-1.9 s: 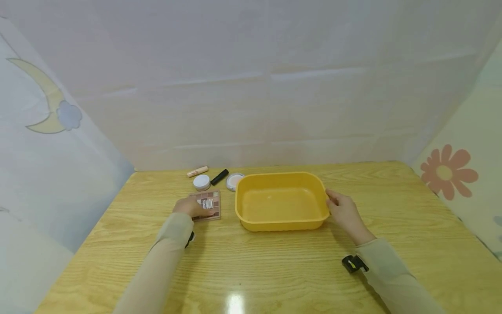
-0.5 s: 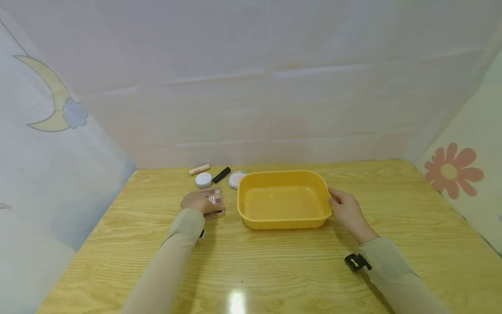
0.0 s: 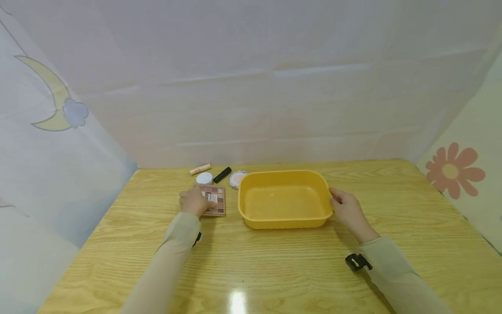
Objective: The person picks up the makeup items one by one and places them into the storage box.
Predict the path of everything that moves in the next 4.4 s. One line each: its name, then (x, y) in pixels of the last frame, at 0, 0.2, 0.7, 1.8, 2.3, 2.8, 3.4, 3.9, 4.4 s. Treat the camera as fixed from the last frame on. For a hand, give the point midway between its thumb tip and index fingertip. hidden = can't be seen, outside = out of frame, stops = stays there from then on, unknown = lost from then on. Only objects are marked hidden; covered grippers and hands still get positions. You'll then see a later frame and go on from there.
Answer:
square eyeshadow palette: (209, 201) (210, 200) (208, 199) (214, 195) (215, 194) (215, 193) (219, 190) (225, 190) (231, 190)

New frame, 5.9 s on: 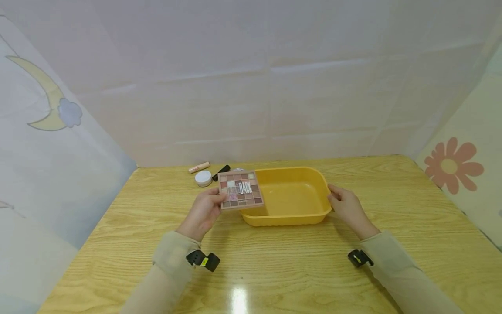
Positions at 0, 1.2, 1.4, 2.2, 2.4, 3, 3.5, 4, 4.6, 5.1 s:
square eyeshadow palette: (241, 189) (253, 192) (255, 192) (263, 188) (264, 188) (272, 189) (276, 188) (281, 189) (286, 192) (290, 192)
left hand: (229, 190) (245, 192) (247, 191) (255, 187) (257, 186) (265, 186) (271, 185) (276, 184) (281, 183) (285, 183)

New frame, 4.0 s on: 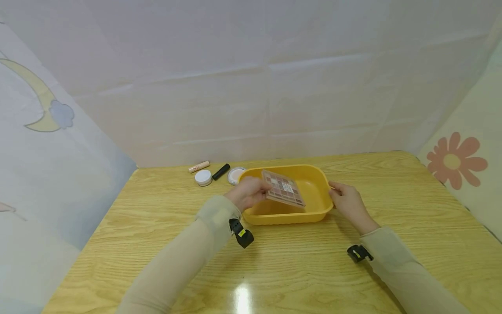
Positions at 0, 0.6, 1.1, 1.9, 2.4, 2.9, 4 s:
square eyeshadow palette: (282, 188) (287, 192) (291, 191) (295, 192) (295, 192) (296, 193) (301, 198)
left hand: (277, 184) (282, 182) (286, 182) (292, 184) (294, 187) (295, 194) (295, 206)

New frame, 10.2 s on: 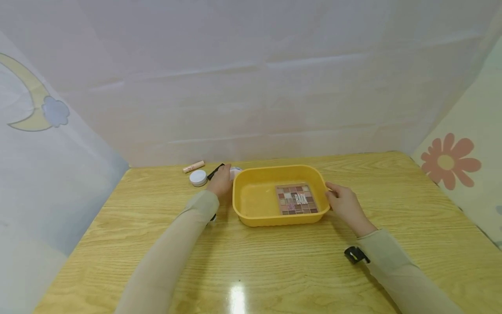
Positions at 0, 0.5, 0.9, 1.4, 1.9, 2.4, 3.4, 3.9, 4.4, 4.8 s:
round pink powder compact: (235, 174) (235, 174) (234, 174) (235, 173) (236, 173) (235, 172) (227, 177) (224, 177) (221, 177) (216, 176)
left hand: (238, 171) (237, 170) (235, 172) (236, 171) (237, 173) (236, 169) (226, 173) (221, 175) (217, 175) (212, 175)

